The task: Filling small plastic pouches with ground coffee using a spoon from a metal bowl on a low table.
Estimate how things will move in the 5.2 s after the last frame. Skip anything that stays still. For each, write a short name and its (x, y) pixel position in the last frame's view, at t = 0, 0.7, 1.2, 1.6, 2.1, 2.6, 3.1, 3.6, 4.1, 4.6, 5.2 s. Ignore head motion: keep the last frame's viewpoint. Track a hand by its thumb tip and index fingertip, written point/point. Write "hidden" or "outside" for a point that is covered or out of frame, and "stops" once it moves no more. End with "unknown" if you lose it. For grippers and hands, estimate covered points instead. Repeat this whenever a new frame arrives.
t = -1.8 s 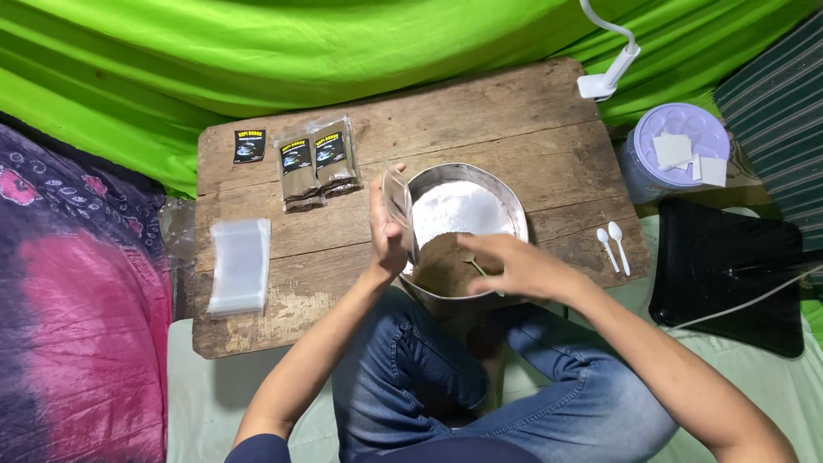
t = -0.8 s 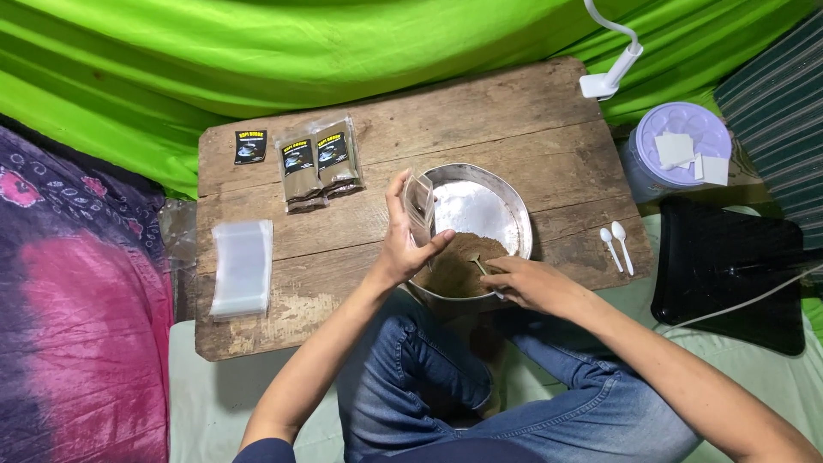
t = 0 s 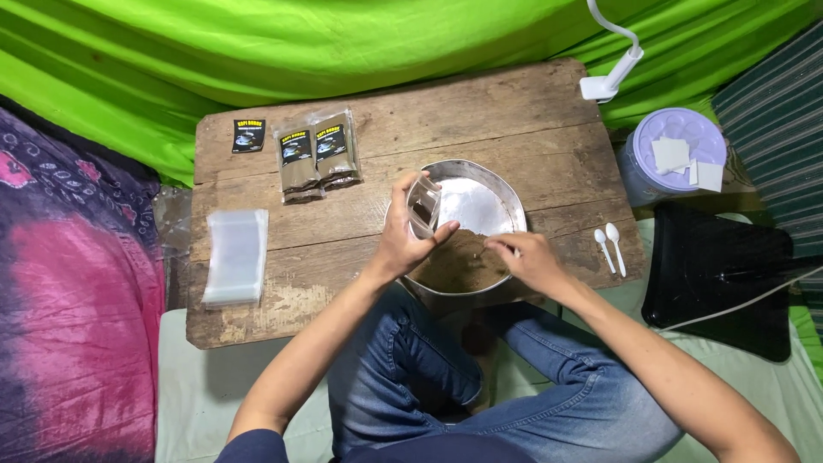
clear plastic pouch with coffee: (423, 206) (430, 208) (430, 207) (426, 203) (432, 203) (453, 204) (453, 209) (429, 212) (431, 211) (431, 210) (426, 203)
long metal spoon with white handle: (490, 250) (490, 246) (497, 244) (507, 221) (520, 183) (490, 192) (476, 209) (497, 250) (472, 259) (467, 255) (462, 256)
left hand: (461, 227)/(427, 172) (462, 231)/(431, 174) (461, 227)/(433, 175) (456, 222)/(426, 172) (459, 222)/(430, 170) (468, 235)/(444, 178) (468, 238)/(446, 179) (456, 224)/(441, 191) (452, 225)/(434, 184) (452, 224)/(432, 180) (448, 215)/(427, 176)
right hand: (491, 247)/(486, 245) (494, 247)/(490, 241) (497, 245)/(494, 239) (522, 212)/(520, 202) (546, 173)/(551, 163) (502, 181)/(507, 170) (482, 207)/(474, 205) (501, 244)/(497, 239) (482, 265)/(469, 254) (483, 265)/(470, 252) (474, 262)/(460, 255)

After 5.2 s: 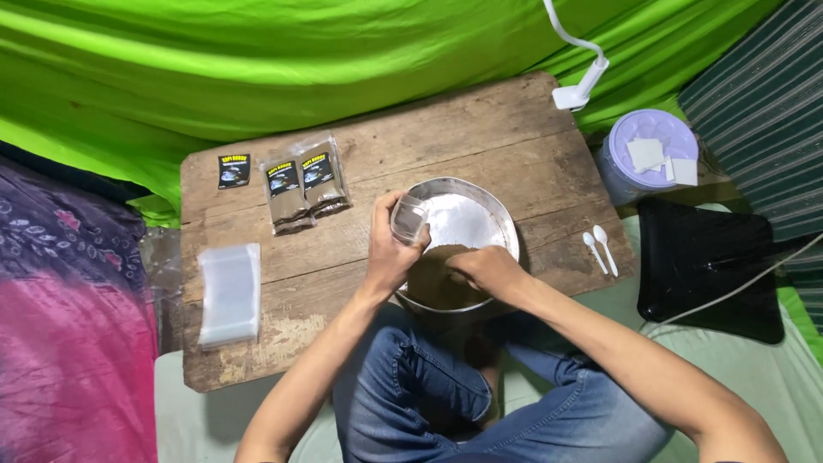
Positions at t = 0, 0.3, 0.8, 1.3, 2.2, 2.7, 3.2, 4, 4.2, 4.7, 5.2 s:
clear plastic pouch with coffee: (410, 220) (409, 223) (408, 222) (411, 227) (417, 228) (426, 233) (419, 230) (417, 228) (416, 227) (420, 224) (439, 225)
long metal spoon with white handle: (451, 268) (454, 265) (447, 257) (461, 255) (478, 265) (483, 246) (474, 265) (476, 256) (486, 243) (504, 206) (459, 229)
left hand: (433, 230)/(408, 194) (435, 228)/(410, 191) (432, 230)/(409, 196) (435, 237)/(415, 201) (439, 240)/(421, 205) (449, 248)/(427, 209) (441, 241)/(420, 207) (441, 240)/(417, 203) (439, 237)/(414, 199) (439, 236)/(418, 197) (453, 246)/(433, 200)
right hand: (464, 272)/(450, 267) (465, 273)/(450, 262) (463, 263)/(443, 254) (476, 259)/(460, 250) (483, 267)/(473, 262) (491, 243)/(485, 238) (478, 264)/(474, 262) (477, 258)/(474, 255) (485, 240)/(484, 236) (524, 198)/(524, 192) (458, 223)/(453, 220)

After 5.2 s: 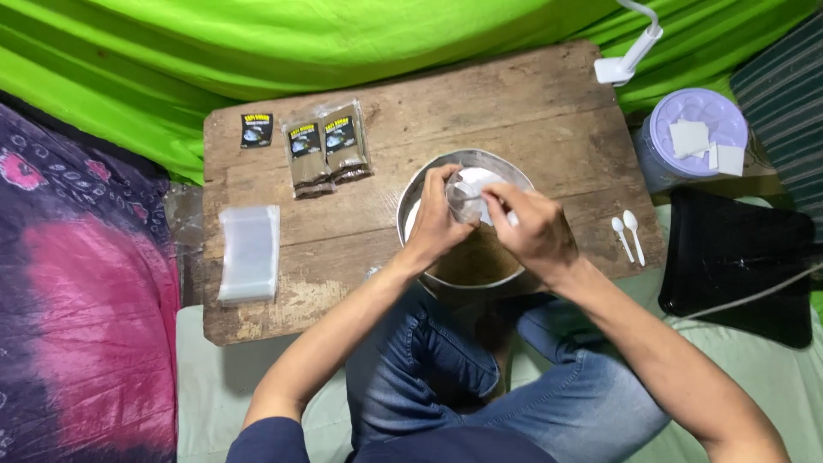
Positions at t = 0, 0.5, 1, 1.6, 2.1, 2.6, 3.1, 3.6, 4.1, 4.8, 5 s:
clear plastic pouch with coffee: (463, 197) (453, 198) (451, 203) (449, 199) (449, 199) (447, 198) (441, 198) (448, 200) (461, 203) (440, 201) (438, 200)
long metal spoon with white handle: (486, 199) (504, 217) (485, 233) (482, 245) (491, 230) (501, 233) (509, 215) (540, 168) (479, 205) (490, 263) (487, 260)
left hand: (474, 220)/(459, 169) (469, 217)/(456, 175) (489, 226)/(457, 173) (482, 217)/(449, 170) (479, 218)/(448, 171) (478, 216)/(447, 169) (473, 214)/(442, 168) (483, 217)/(445, 170) (492, 226)/(459, 173) (470, 207)/(443, 177) (468, 207)/(441, 175)
right hand: (486, 193)/(481, 189) (514, 212)/(511, 210) (492, 247)/(479, 240) (496, 250)/(484, 252) (506, 238)/(491, 229) (501, 233)/(500, 231) (507, 218)/(503, 204) (563, 159)/(569, 145) (487, 207)/(480, 195) (507, 262)/(488, 258) (502, 262)/(484, 255)

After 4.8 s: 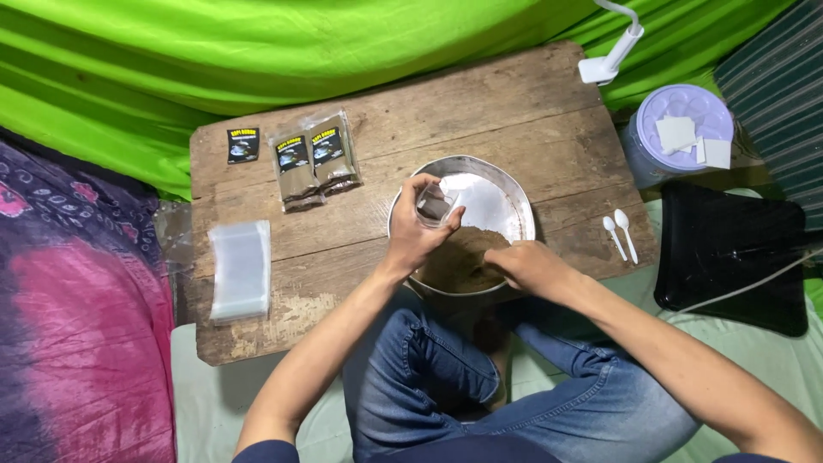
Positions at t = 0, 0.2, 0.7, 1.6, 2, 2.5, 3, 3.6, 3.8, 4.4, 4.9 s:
long metal spoon with white handle: (487, 264) (484, 261) (478, 257) (469, 257) (467, 252) (467, 250) (467, 247) (470, 246) (469, 242) (473, 245) (485, 242)
left hand: (465, 209)/(436, 180) (463, 209)/(434, 178) (464, 211)/(432, 177) (468, 215)/(433, 178) (465, 215)/(428, 177) stops
right hand: (504, 261)/(485, 259) (500, 262)/(482, 256) (500, 262)/(471, 252) (483, 264)/(474, 267) (483, 255)/(476, 258) (473, 257)/(472, 262) (483, 253)/(471, 253) (486, 258)/(468, 248) (489, 258)/(467, 241) (491, 254)/(467, 243) (497, 250)/(479, 234)

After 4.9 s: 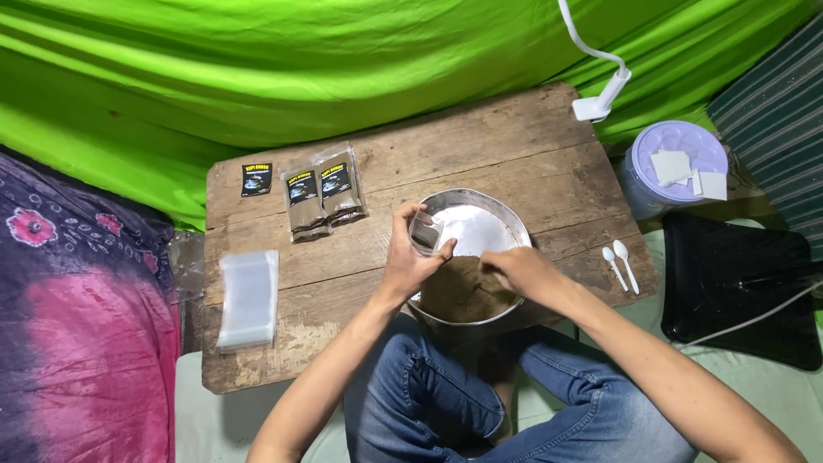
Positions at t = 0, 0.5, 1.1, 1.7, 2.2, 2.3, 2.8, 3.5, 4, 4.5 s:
left hand: (457, 241)/(423, 206) (457, 241)/(424, 207) (465, 250)/(437, 210) (458, 252)/(442, 214) (459, 249)/(437, 214) (462, 249)/(439, 214) (468, 257)/(440, 209) (465, 252)/(438, 210) stops
right hand: (498, 274)/(479, 260) (493, 269)/(477, 258) (487, 266)/(476, 259) (488, 273)/(470, 260) (486, 261)/(476, 254) (485, 273)/(476, 267) (484, 261)/(482, 256) (485, 272)/(482, 270) (487, 264)/(484, 266) (487, 261)/(489, 259)

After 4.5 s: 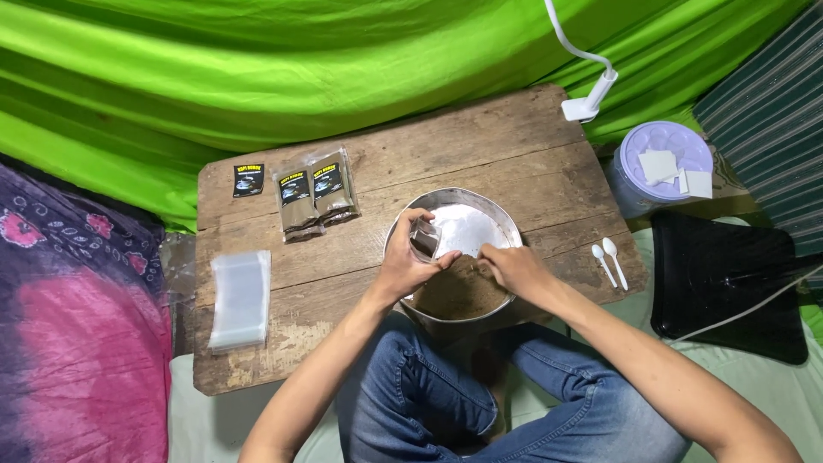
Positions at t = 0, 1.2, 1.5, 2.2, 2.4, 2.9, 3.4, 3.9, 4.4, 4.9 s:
long metal spoon with white handle: (481, 261) (475, 273) (469, 274) (466, 267) (459, 265) (467, 279) (462, 285) (463, 285) (473, 278) (478, 271)
left hand: (459, 254)/(431, 215) (460, 251)/(431, 213) (459, 250)/(429, 212) (459, 255)/(430, 216) (459, 255)/(432, 222) (465, 271)/(424, 207) (455, 252)/(425, 205) (453, 252)/(423, 207) (449, 248)/(419, 206) (445, 248)/(413, 206)
right hand: (482, 262)/(485, 259) (488, 279)/(477, 274) (484, 280)/(472, 272) (483, 273)/(464, 263) (486, 277)/(467, 269) (482, 284)/(467, 277) (474, 297)/(467, 291) (479, 294)/(470, 288) (492, 287)/(470, 274) (498, 281)/(474, 265)

